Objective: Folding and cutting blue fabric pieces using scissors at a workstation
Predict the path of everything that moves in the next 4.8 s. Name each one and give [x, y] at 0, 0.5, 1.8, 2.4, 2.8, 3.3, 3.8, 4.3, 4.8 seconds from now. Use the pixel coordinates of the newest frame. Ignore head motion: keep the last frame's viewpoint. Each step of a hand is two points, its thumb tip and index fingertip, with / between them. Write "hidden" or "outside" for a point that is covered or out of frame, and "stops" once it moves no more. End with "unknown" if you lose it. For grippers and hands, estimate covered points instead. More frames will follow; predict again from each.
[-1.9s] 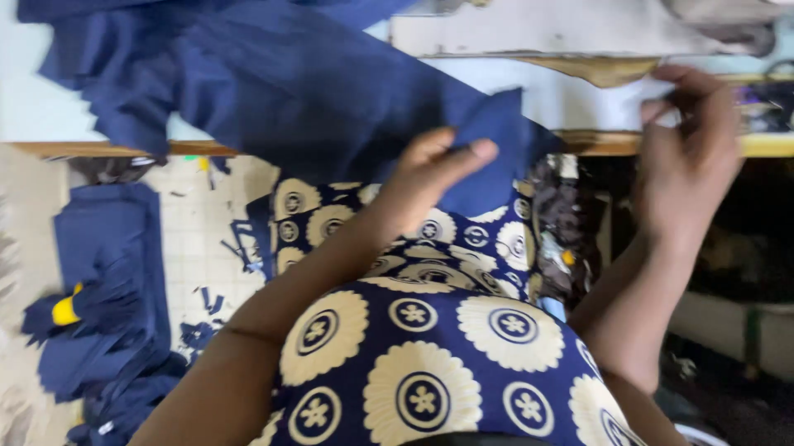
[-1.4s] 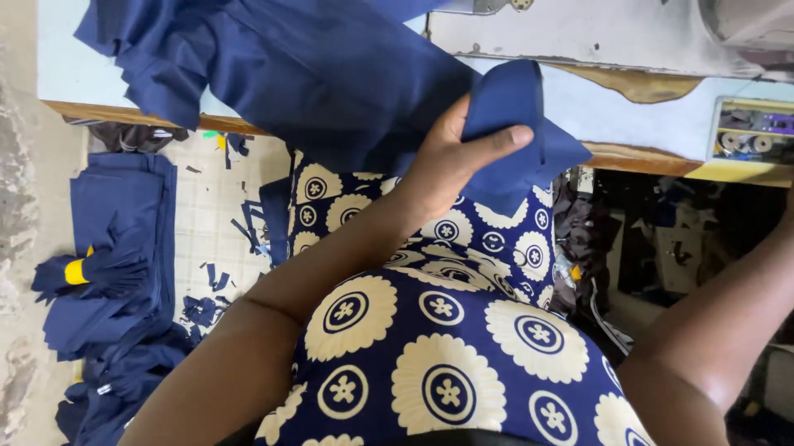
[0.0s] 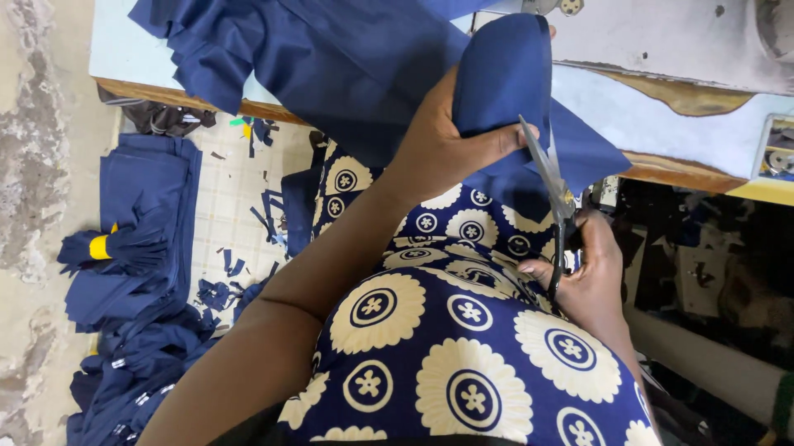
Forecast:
black-handled scissors: [558, 204] [554, 203] [562, 185] [690, 139] [753, 80] [743, 78] stops
navy blue fabric piece: [434, 97] [436, 94] [431, 86] [430, 82] [423, 75] [438, 69] [446, 125] [449, 109] [449, 85]
left hand: [538, 134]/[521, 59] [529, 133]/[521, 63] [556, 155]/[565, 66] [546, 117]/[561, 122] [499, 118]/[488, 109] [527, 138]/[519, 131] [555, 219]/[555, 183] [479, 132]/[467, 129] [486, 70]/[474, 79]
right hand: [521, 264]/[565, 231] [520, 256]/[550, 262] [520, 245]/[550, 259] [629, 196]/[644, 221] [723, 136]/[754, 127] [573, 196]/[579, 195] [576, 192]/[582, 198] [516, 218]/[522, 200] [561, 137]/[558, 150]

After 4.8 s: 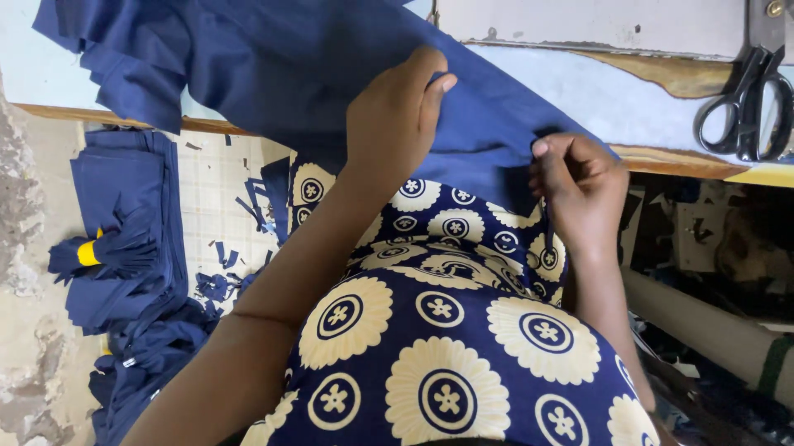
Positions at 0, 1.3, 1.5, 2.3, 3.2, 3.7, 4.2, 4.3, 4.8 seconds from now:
navy blue fabric piece: [409, 93] [384, 90] [386, 81] [374, 54] [381, 52] [389, 38] [371, 20] [374, 45] [374, 18]
left hand: [447, 76]/[436, 85] [453, 47]/[445, 44] [475, 19]/[469, 11] [498, 55]/[489, 4] [511, 37]/outside [509, 29]/outside [479, 21]/outside [461, 9]/outside [478, 76]/[491, 65]
right hand: [540, 141]/[537, 157] [551, 107]/[567, 103] [558, 106]/[565, 110] [560, 92]/[577, 94] unknown

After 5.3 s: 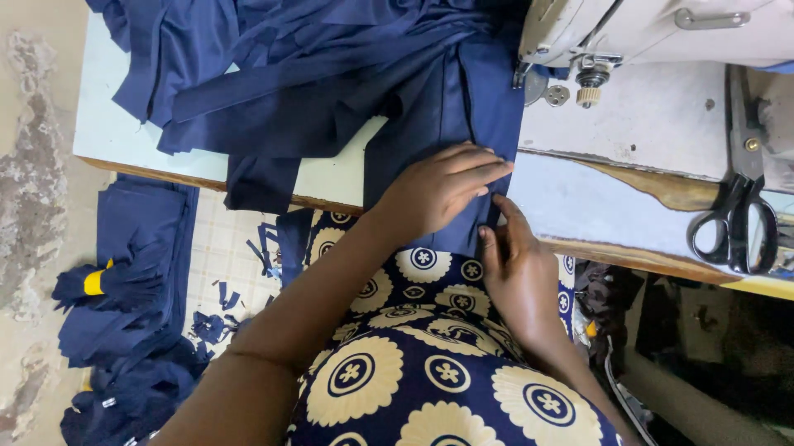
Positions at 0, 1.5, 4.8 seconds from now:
navy blue fabric piece: [416, 111] [372, 94] [309, 126]
left hand: [487, 189]/[508, 172] [489, 111]/[517, 102] [416, 175]/[399, 149]
right hand: [487, 231]/[498, 198] [551, 96]/[554, 76] [693, 221]/[729, 193]

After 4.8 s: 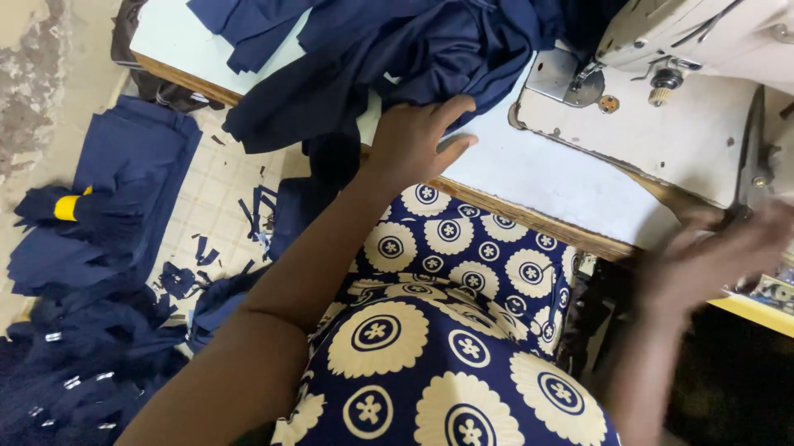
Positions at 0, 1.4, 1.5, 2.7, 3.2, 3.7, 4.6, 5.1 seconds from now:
black-handled scissors: [757, 180] [506, 244] [507, 257] [490, 245] [452, 241] [469, 225] [436, 225] [432, 236]
navy blue fabric piece: [391, 68] [396, 107] [400, 114] [389, 117] [342, 87] [277, 46] [319, 90] [323, 104]
left hand: [476, 139]/[469, 110] [435, 161]/[427, 164] [424, 168]/[424, 165] [399, 174]/[419, 176] [447, 140]/[444, 145] outside [324, 99]/[455, 43] [332, 131]/[433, 47]
right hand: [725, 218]/[763, 196] [530, 297]/[514, 315] [531, 314]/[522, 331] [505, 297]/[508, 308] [447, 292]/[470, 303] [454, 309]/[459, 309] [418, 306]/[434, 308] [426, 325]/[421, 312]

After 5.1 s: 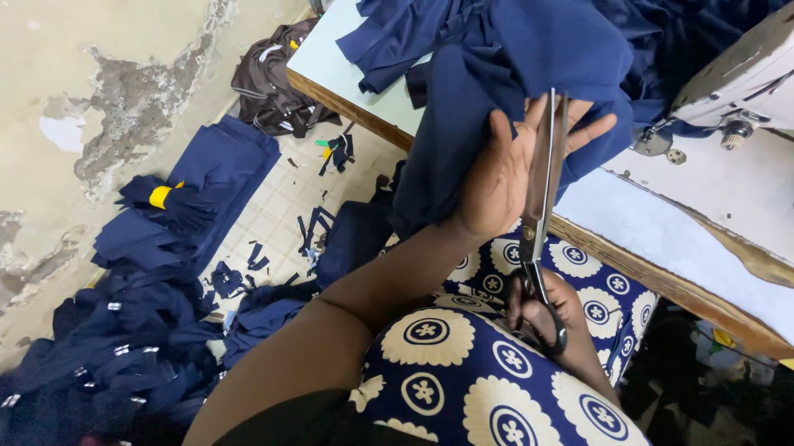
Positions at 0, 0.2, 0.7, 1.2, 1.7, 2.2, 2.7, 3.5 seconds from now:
black-handled scissors: [535, 229] [552, 228] [501, 237] [508, 226] [519, 231] [520, 221] [523, 215] [790, 314]
navy blue fabric piece: [478, 105] [494, 116] [455, 144] [388, 133] [433, 139] [428, 147] [414, 161] [458, 138]
left hand: [498, 116]/[565, 78] [518, 159]/[546, 139] [514, 126]/[531, 142] [419, 73]/[458, 55] [484, 101]/[549, 73] [470, 119]/[543, 80] [490, 128]/[500, 112] [538, 98]/[557, 119]
right hand: [522, 305]/[511, 300] [528, 294]/[517, 297] [485, 294]/[518, 298] [501, 296]/[506, 298] [500, 290]/[524, 308] [503, 291]/[510, 299] [506, 282]/[505, 288] [741, 352]/[758, 351]

